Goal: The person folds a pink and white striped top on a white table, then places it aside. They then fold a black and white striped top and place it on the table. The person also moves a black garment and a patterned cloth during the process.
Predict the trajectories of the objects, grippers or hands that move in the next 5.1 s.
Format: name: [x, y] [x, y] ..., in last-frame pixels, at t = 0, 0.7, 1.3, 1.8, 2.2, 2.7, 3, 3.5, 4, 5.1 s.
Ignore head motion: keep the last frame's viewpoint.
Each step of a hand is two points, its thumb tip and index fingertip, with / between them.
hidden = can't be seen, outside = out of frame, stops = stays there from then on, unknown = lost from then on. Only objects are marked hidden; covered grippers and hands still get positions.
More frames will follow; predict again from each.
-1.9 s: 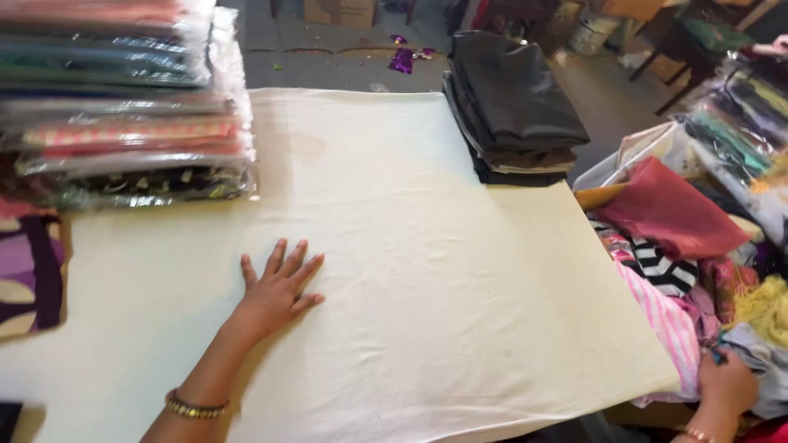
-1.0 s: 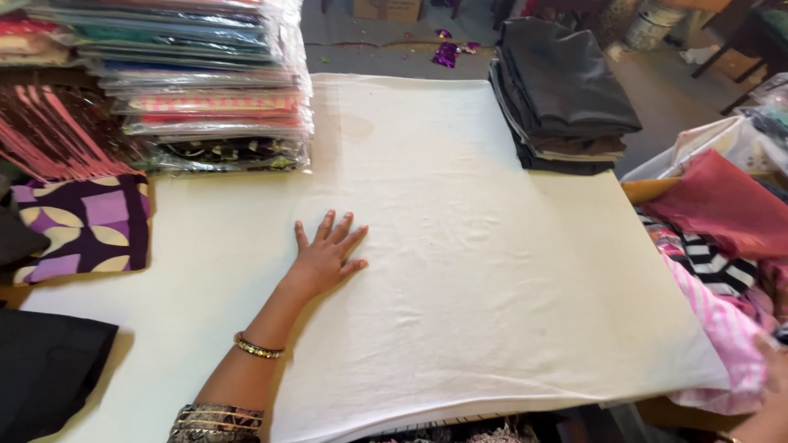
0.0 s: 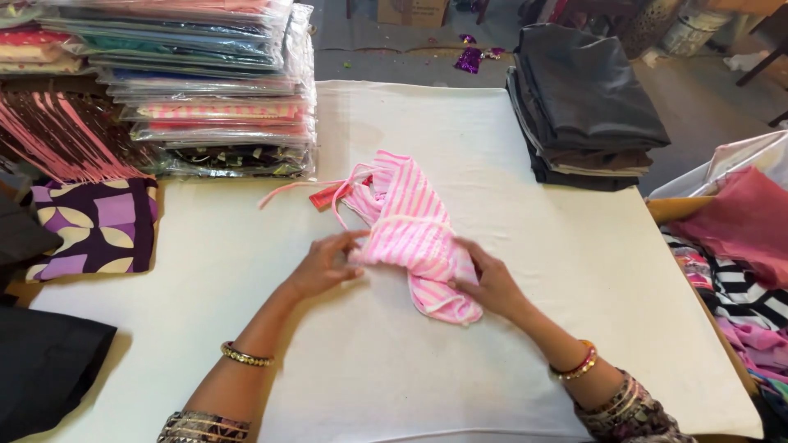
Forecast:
pink and white striped top: [412, 236] [463, 220] [486, 206] [517, 247] [428, 234] [418, 234] [421, 233] [425, 234] [428, 231] [420, 224]
left hand: [364, 270]/[367, 227] [384, 258]/[393, 240] [374, 161]/[379, 152] [315, 207]/[323, 207] [283, 168]/[280, 174] [281, 249]/[268, 202] [292, 260]/[293, 220] [347, 304]/[369, 277] [311, 227]/[326, 213] [310, 263]/[320, 254]
right hand: [449, 289]/[450, 240] [511, 278]/[490, 240] [628, 204]/[629, 196] outside [550, 138]/[557, 119] [487, 262]/[478, 240] [487, 259]/[478, 239] [487, 258]/[478, 238] [487, 258]/[477, 239] [483, 313]/[439, 283]

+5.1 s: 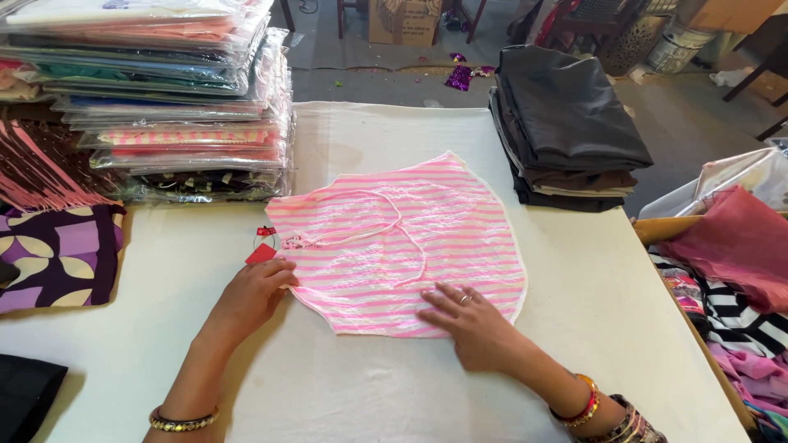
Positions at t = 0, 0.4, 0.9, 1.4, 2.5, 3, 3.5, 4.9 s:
pink and white striped top: [400, 249] [398, 236] stops
left hand: [284, 292]/[295, 282] [281, 291]/[291, 281] [322, 290]/[320, 275] [357, 271]/[359, 247] [385, 318]/[389, 270] [394, 329]/[397, 276] [356, 284]/[355, 261] [377, 309]/[375, 265]
right hand: [462, 344]/[417, 312] [495, 295]/[479, 279] [494, 263]/[492, 241] [482, 265]/[489, 238] [456, 312]/[446, 264] [444, 319]/[436, 267] [468, 283]/[476, 238] [457, 299]/[452, 255]

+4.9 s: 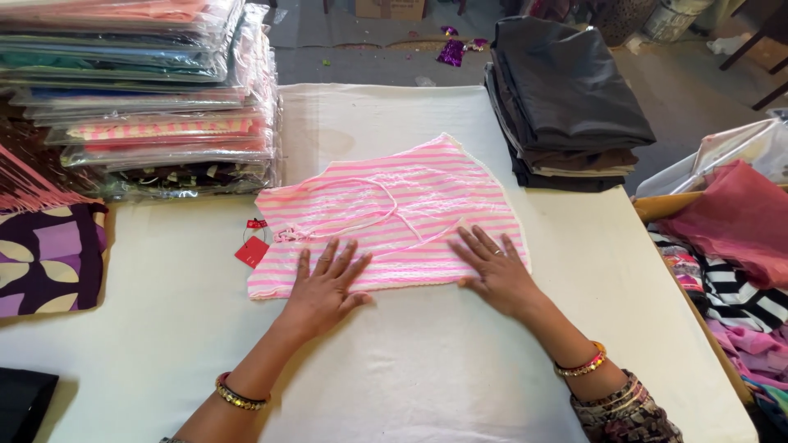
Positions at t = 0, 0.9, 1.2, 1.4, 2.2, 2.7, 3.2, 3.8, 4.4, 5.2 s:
pink and white striped top: [392, 221] [387, 236] [387, 242] [389, 244] [382, 240] [381, 241] [384, 240] [368, 241] [366, 242] [430, 239]
left hand: [371, 299]/[368, 253] [435, 162]/[423, 139] [446, 195]/[466, 187] [441, 229]/[467, 191] [401, 238]/[390, 199] [417, 266]/[406, 215] [459, 277]/[456, 225] [449, 228]/[436, 194] [447, 256]/[457, 218] [465, 264]/[465, 219]
right hand: [453, 286]/[447, 241] [426, 298]/[417, 251] [427, 296]/[418, 252] [427, 298]/[420, 259] [440, 266]/[439, 227] [448, 242]/[450, 208] [495, 228]/[518, 189] [456, 239]/[460, 190] [453, 242]/[453, 214] [511, 233]/[513, 193]

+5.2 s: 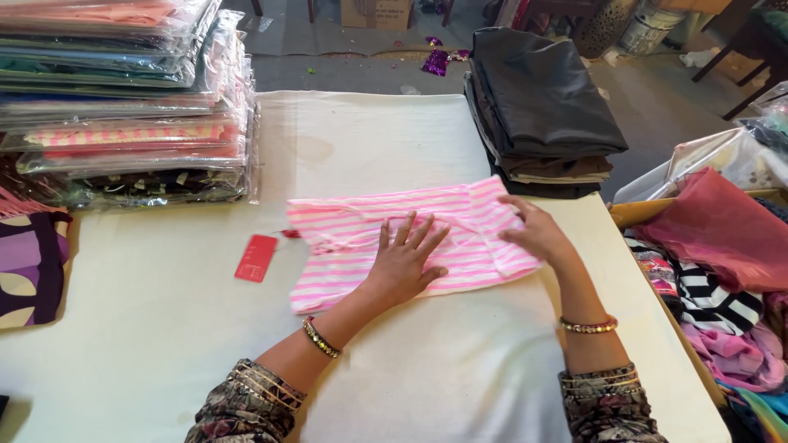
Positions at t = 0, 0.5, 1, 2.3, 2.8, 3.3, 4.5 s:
pink and white striped top: [412, 242] [410, 245] [417, 244] [419, 236] [392, 240] [392, 241] [369, 238]
left hand: [447, 267]/[447, 222] [316, 209]/[321, 180] [310, 204]/[311, 198] [455, 266]/[465, 260] [422, 219]/[409, 197] [462, 227]/[451, 191] [321, 236]/[323, 198]
right hand: [493, 235]/[496, 196] [470, 227]/[467, 208] [448, 242]/[444, 216] [505, 233]/[513, 201] [445, 240]/[437, 198] [455, 235]/[452, 202] [338, 334]/[321, 274]

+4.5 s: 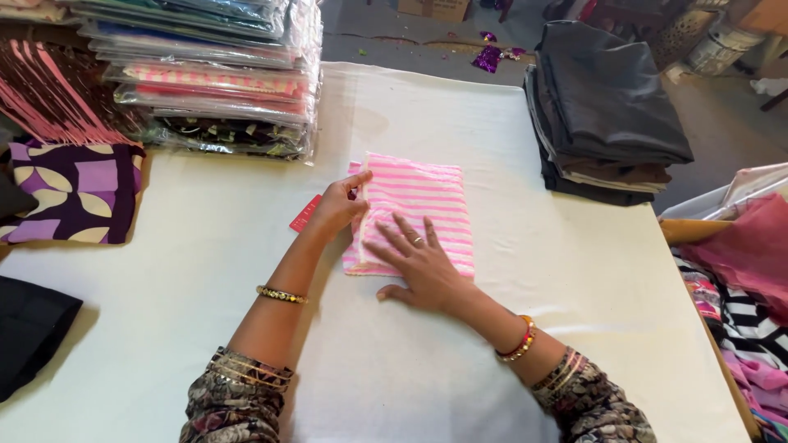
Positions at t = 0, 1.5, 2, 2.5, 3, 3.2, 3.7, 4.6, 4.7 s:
pink and white striped top: [412, 215] [410, 214] [448, 209] [488, 160] [474, 223] [477, 223] [469, 231] [470, 225] [469, 223]
left hand: [365, 210]/[370, 174] [362, 170]/[368, 153] [377, 155]/[388, 149] [432, 196]/[441, 192] [411, 233]/[415, 213] [425, 238]/[425, 201] [460, 205]/[465, 169] [447, 262]/[451, 228] [441, 285]/[445, 239]
right hand: [375, 299]/[366, 241] [362, 268]/[335, 252] [504, 203]/[497, 191] [560, 197]/[549, 188] [538, 247]/[539, 232] [532, 247]/[536, 224] [469, 218]/[482, 180] [487, 272]/[489, 231] [488, 289]/[491, 241]

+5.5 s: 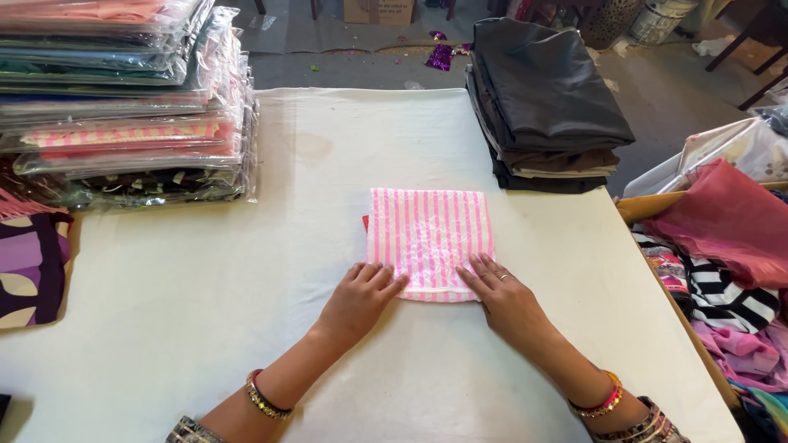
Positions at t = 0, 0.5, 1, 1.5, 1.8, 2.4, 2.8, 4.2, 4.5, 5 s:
pink and white striped top: [431, 242] [430, 250] [429, 250] [432, 251] [432, 253] [433, 253] [434, 256] [429, 254] [429, 252] [438, 280]
left hand: [383, 293]/[403, 274] [381, 297]/[389, 294] [386, 298]/[386, 290] [378, 298]/[382, 292] [372, 302]/[383, 298] [380, 304]/[387, 302] [388, 301]/[383, 300] [391, 306]/[396, 277] [384, 303]/[403, 284] [364, 210]/[367, 185]
right hand: [483, 292]/[462, 267] [492, 293]/[481, 285] [494, 295]/[483, 287] [494, 306]/[488, 291] [496, 307]/[491, 293] [501, 306]/[494, 295] [483, 289]/[496, 266] [487, 310]/[470, 288] [483, 292]/[473, 277] [505, 206]/[520, 163]

